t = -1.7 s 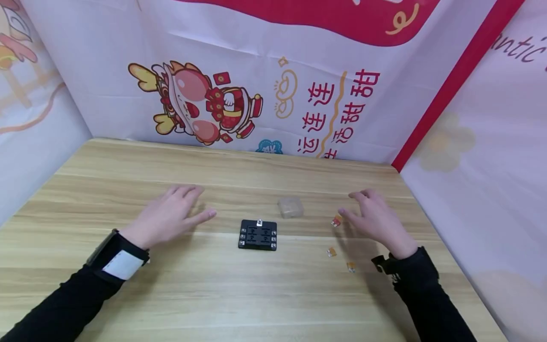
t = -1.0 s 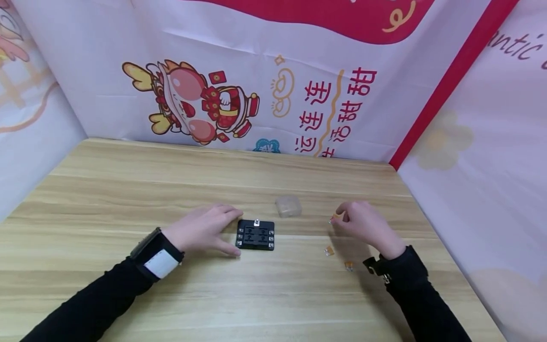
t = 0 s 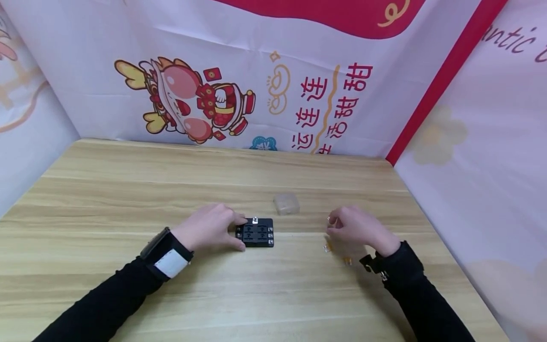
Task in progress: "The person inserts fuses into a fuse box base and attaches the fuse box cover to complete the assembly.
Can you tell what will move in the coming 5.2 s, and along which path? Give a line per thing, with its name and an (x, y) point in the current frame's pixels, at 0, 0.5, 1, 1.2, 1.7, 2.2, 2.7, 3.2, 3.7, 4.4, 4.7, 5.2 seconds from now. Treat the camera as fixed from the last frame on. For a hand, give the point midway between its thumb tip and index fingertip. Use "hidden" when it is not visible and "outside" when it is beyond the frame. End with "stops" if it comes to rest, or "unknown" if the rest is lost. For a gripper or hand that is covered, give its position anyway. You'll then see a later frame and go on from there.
right hand: (323, 229) (332, 234) (329, 243) (327, 244) (326, 244) (325, 245) (322, 244) (322, 244) (321, 244) (321, 243) (321, 244) (321, 238)

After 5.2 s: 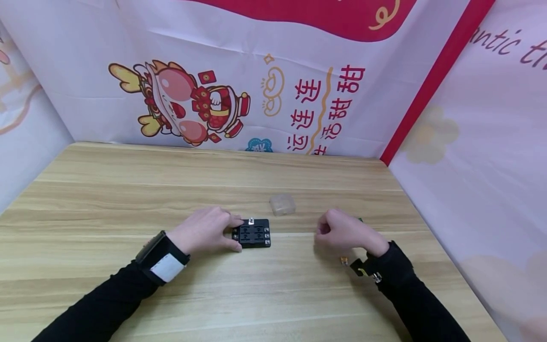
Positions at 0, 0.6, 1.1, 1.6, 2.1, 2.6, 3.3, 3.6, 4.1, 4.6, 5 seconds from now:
orange blade fuse: hidden hidden (309, 235) (307, 232) (303, 230) (296, 230) (275, 226) (262, 226) (250, 225) (246, 221) (245, 221)
right hand: (316, 238) (309, 235) (305, 235) (304, 232) (301, 231) (294, 230) (272, 227) (259, 227) (246, 223) (241, 220) (242, 222)

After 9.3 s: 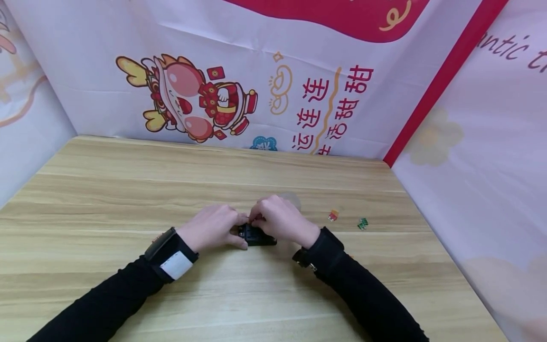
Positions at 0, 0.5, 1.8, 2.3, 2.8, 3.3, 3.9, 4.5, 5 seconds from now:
right hand: (248, 222) (250, 222) (250, 223) (251, 222) (255, 221) (259, 214) (288, 185) (315, 192) (328, 196)

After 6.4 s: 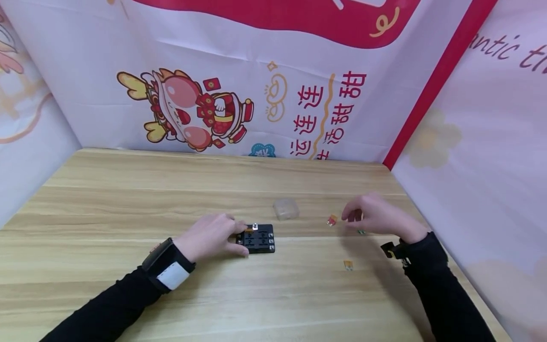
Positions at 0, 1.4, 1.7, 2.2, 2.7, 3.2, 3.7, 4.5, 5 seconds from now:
right hand: (339, 224) (340, 257) (340, 259) (340, 259) (339, 258) (339, 259) (338, 257) stops

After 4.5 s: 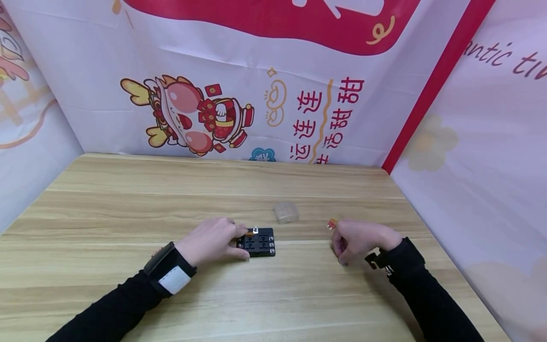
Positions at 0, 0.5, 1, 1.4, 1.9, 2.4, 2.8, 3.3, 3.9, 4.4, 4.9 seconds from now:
orange blade fuse: (345, 264) (344, 263) hidden hidden hidden hidden hidden hidden (323, 240) (320, 238) (312, 237)
right hand: (338, 258) (338, 256) (337, 256) (335, 252) (332, 249) (326, 243) (326, 241) (325, 242) (322, 240) (318, 236) (310, 236)

